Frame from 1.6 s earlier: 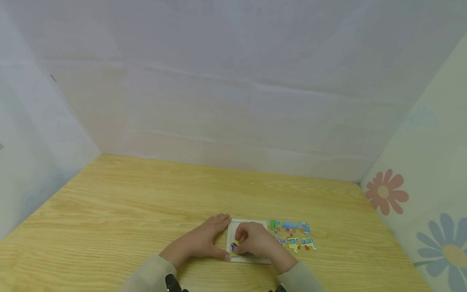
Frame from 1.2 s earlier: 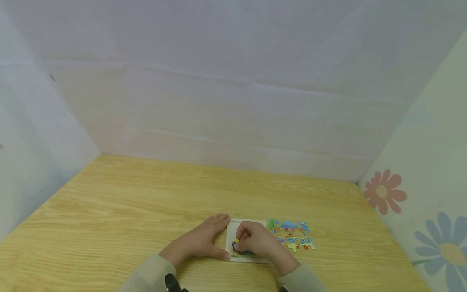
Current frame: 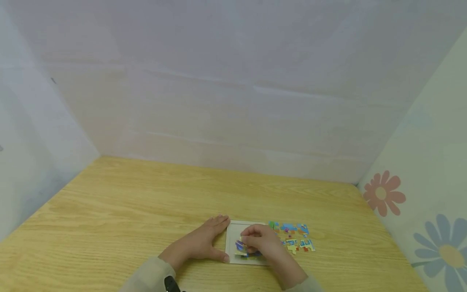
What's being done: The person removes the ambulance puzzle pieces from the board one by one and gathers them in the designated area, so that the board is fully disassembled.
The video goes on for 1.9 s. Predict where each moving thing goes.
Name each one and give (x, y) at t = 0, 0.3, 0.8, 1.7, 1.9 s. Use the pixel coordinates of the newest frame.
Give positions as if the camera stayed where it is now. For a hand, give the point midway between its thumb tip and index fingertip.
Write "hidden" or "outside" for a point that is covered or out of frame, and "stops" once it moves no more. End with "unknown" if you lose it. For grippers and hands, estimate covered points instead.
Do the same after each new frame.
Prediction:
corner puzzle piece with purple bumper: (241, 247) (246, 247) (255, 247) (274, 251) hidden
right hand: (235, 238) (240, 238) (249, 238) (268, 243) unknown

